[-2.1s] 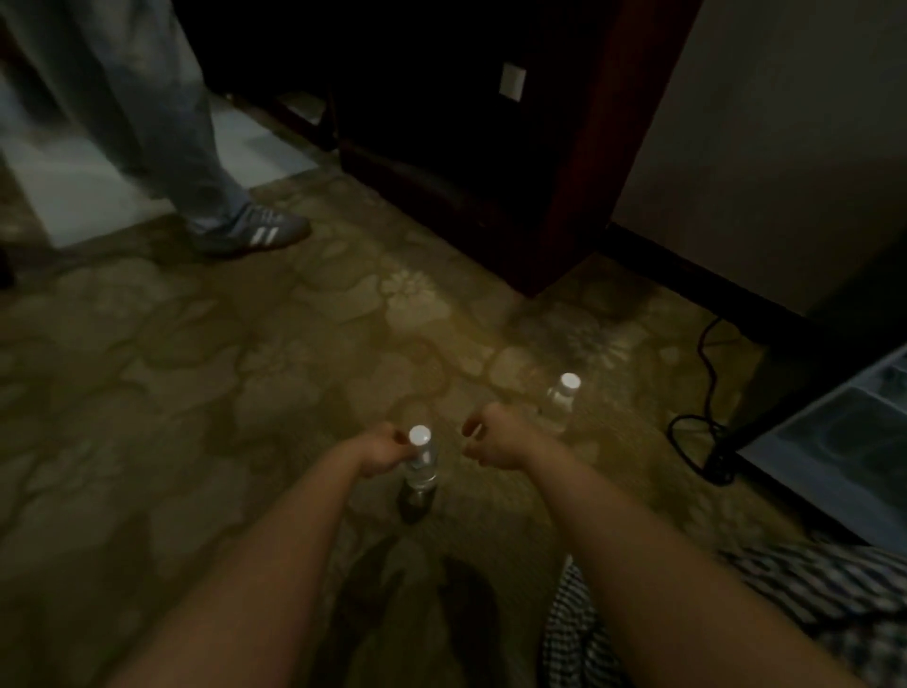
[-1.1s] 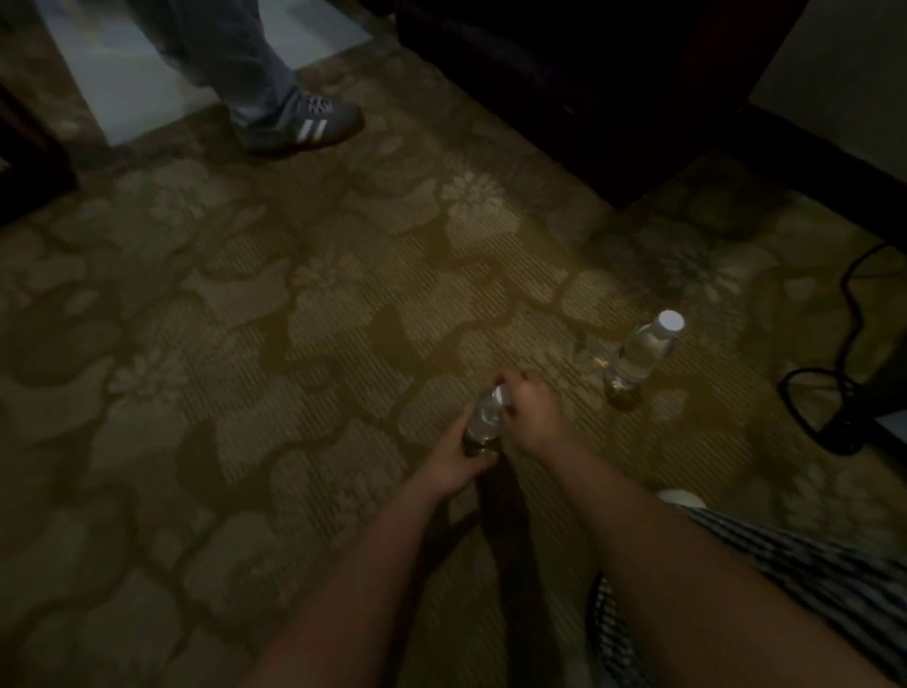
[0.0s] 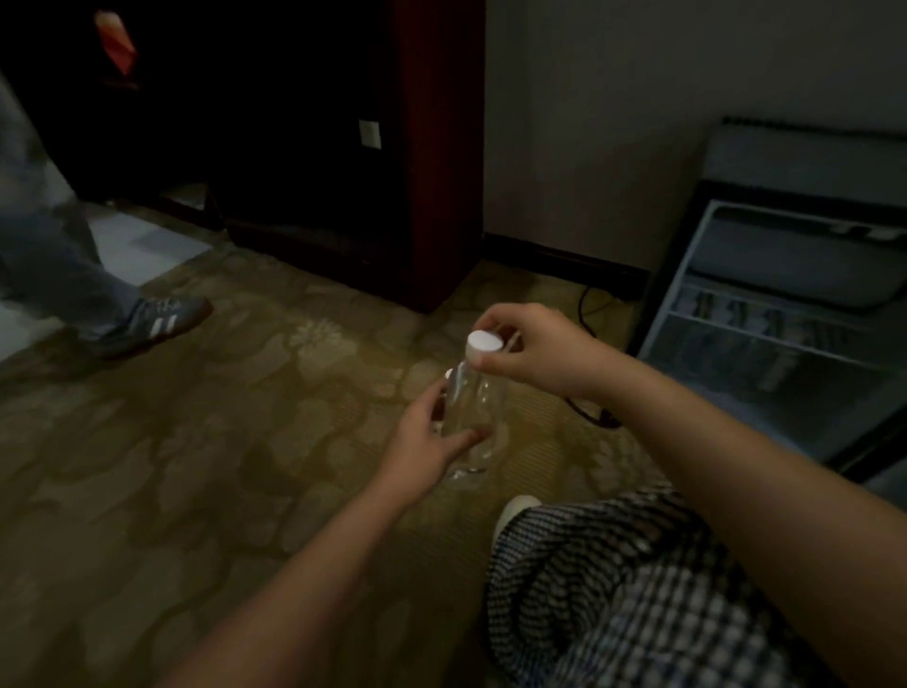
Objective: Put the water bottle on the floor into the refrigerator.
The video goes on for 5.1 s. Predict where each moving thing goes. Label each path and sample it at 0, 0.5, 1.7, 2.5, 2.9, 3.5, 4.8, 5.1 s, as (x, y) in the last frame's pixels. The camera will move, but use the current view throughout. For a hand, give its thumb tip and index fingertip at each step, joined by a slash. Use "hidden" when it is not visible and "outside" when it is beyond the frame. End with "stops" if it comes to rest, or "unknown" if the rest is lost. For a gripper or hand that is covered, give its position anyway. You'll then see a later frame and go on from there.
clear water bottle with white cap: (475, 406) (709, 334) (878, 361) (806, 374) (795, 380) (807, 384) (822, 354) (827, 345)
left hand: (488, 425)/(470, 379) (707, 356)/(686, 314) (872, 384)/(852, 345) (794, 396)/(782, 388) (769, 385)/(778, 395) (781, 391)/(777, 400) (767, 382)/(773, 392) (775, 385)/(783, 389)
right hand: (461, 354)/(464, 339) (710, 279)/(703, 265) (881, 321)/(895, 324) (801, 354)/(827, 361) (805, 371)/(818, 379) (806, 379)/(825, 382) (814, 380)/(818, 381) (799, 392)/(795, 394)

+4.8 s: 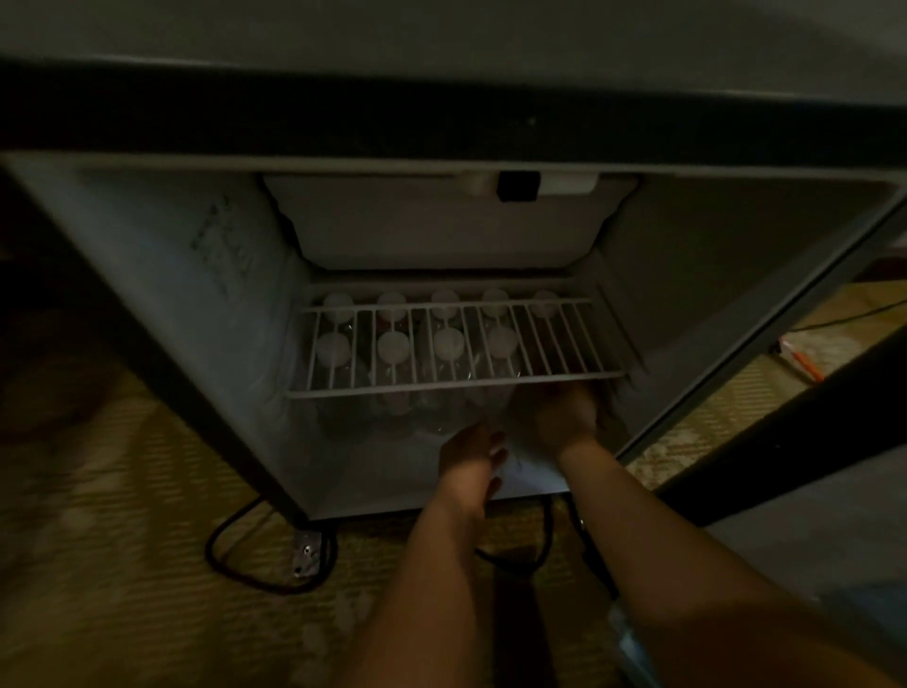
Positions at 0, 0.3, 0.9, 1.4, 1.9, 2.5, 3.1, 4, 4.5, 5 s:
clear water bottle with white cap: (540, 355) (541, 331) stops
clear water bottle with white cap: outside outside outside outside outside outside outside outside (595, 560) (588, 458)
left hand: (490, 424)/(504, 428) (497, 462)/(509, 480) outside unknown
right hand: (543, 387)/(547, 377) (531, 436)/(529, 431) (40, 531)/(122, 465) unknown

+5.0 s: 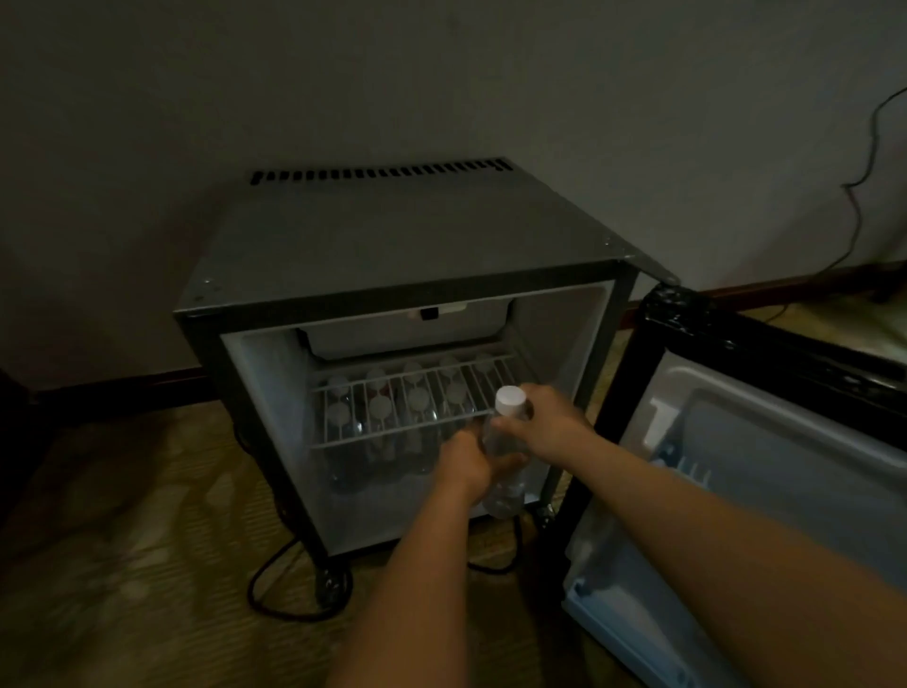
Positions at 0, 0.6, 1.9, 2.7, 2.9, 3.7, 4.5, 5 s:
clear water bottle with white cap: (506, 451) (499, 455) (494, 415) (494, 415) hidden hidden hidden hidden
left hand: (528, 454)/(506, 436) (480, 452)/(495, 462) (488, 458)/(485, 460) (645, 609)/(596, 585) outside/(773, 681) outside unknown
right hand: (488, 416)/(500, 405) (494, 435)/(509, 429) (510, 443)/(513, 438) (665, 587)/(661, 586) outside outside unknown

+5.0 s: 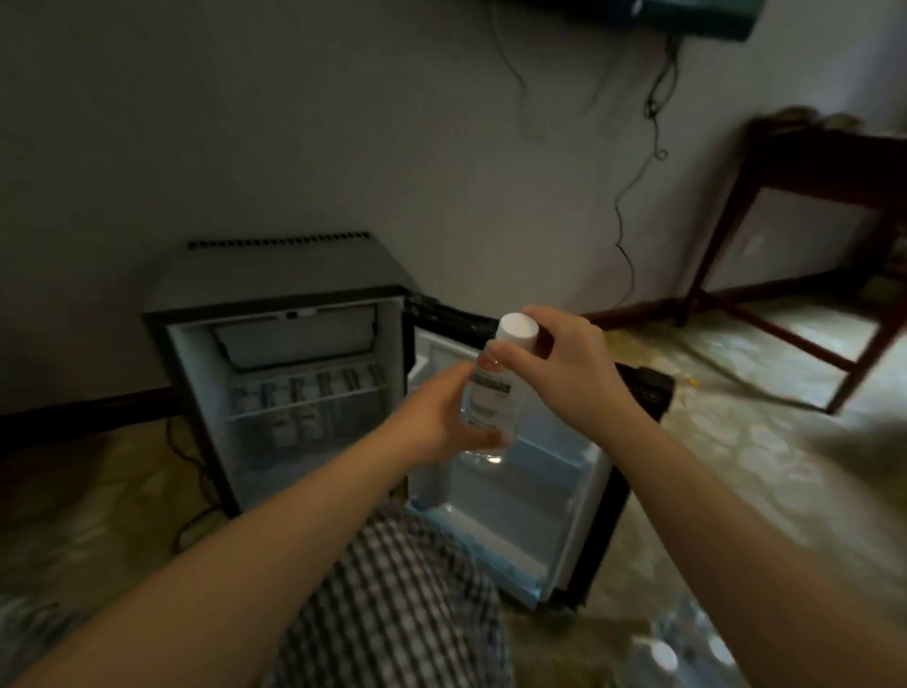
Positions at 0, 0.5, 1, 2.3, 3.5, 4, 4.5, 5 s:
labeled water bottle with white cap: (497, 386) (264, 343) (221, 352) (222, 370) stops
left hand: (521, 437)/(505, 373) (305, 357)/(281, 333) (235, 368)/(228, 349) (229, 376)/(220, 372) (362, 402)/(362, 404) (599, 550)/(585, 533) outside outside/(656, 686)
right hand: (484, 342)/(500, 341) (231, 297)/(256, 284) (195, 347)/(220, 325) (207, 358)/(228, 346) (372, 363)/(372, 360) (634, 504)/(621, 487) outside/(673, 680) outside

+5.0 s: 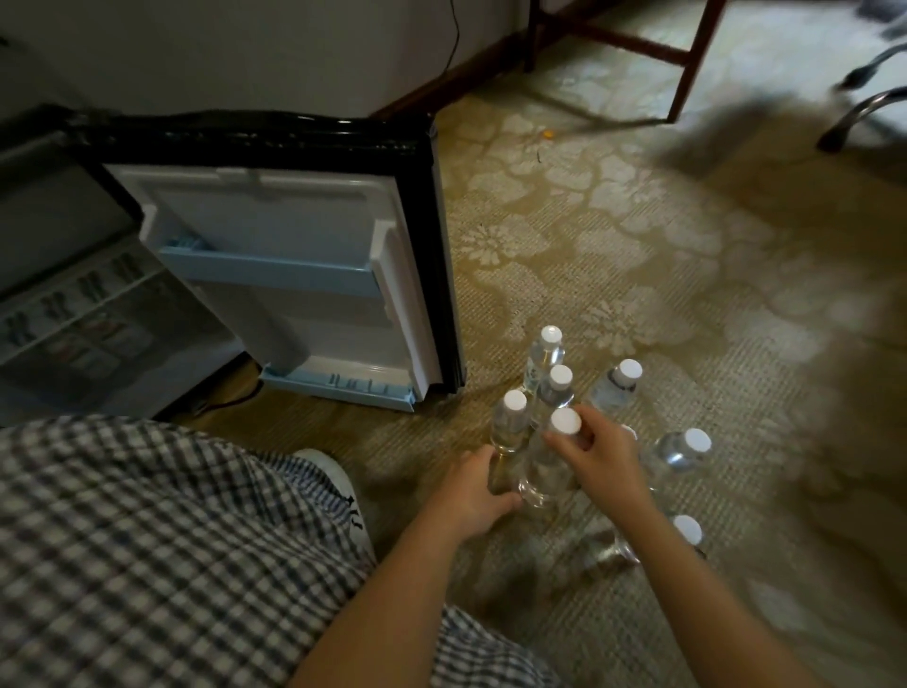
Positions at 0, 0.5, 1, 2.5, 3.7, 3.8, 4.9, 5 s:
clear water bottle with white cap: (550, 458) (474, 358) outside outside outside outside outside outside
left hand: (528, 489)/(507, 438) (511, 412)/(461, 337) (196, 265)/(104, 173) outside outside outside outside outside/(24, 278)
right hand: (546, 433)/(560, 435) (481, 297)/(487, 284) outside outside outside outside (31, 226)/(45, 216) (89, 222)/(98, 210)

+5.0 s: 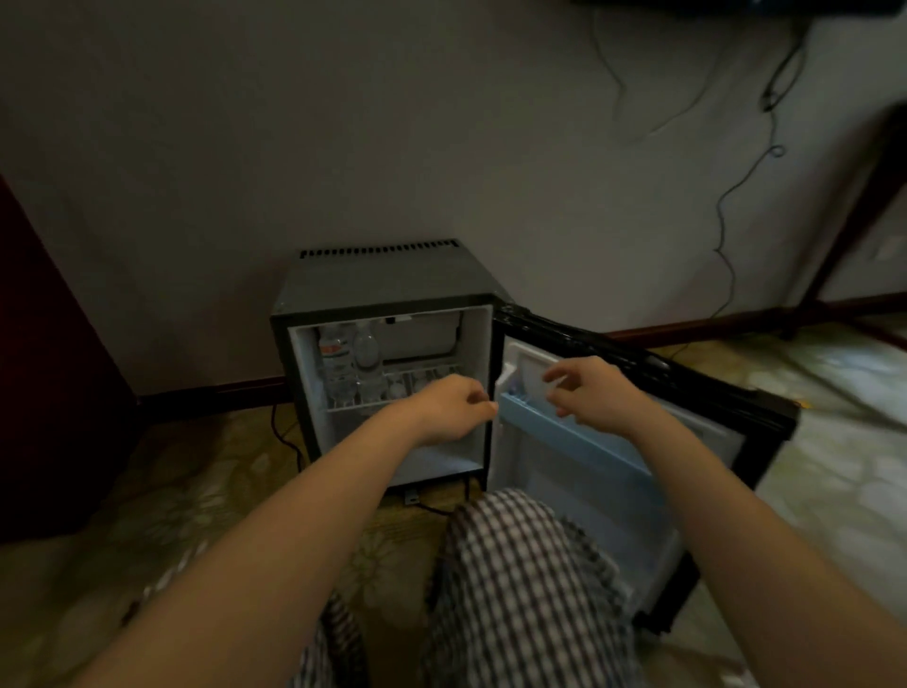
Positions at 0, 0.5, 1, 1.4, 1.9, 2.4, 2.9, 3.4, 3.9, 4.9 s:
clear water bottle with white cap: outside outside outside outside outside (817, 557) (519, 339) (382, 323) (367, 360) (401, 363)
left hand: (499, 401)/(494, 406) (770, 607)/(750, 599) outside outside outside (855, 627)/(772, 553) (552, 375)/(514, 352) (409, 339)/(397, 328) (388, 368)/(375, 354) (392, 377)/(397, 376)
right hand: (547, 392)/(543, 382) (818, 606)/(797, 573) outside outside (844, 687)/outside (831, 480)/(837, 462) (511, 313)/(519, 253) (358, 302)/(373, 268) (362, 341)/(371, 331) (394, 352)/(402, 349)

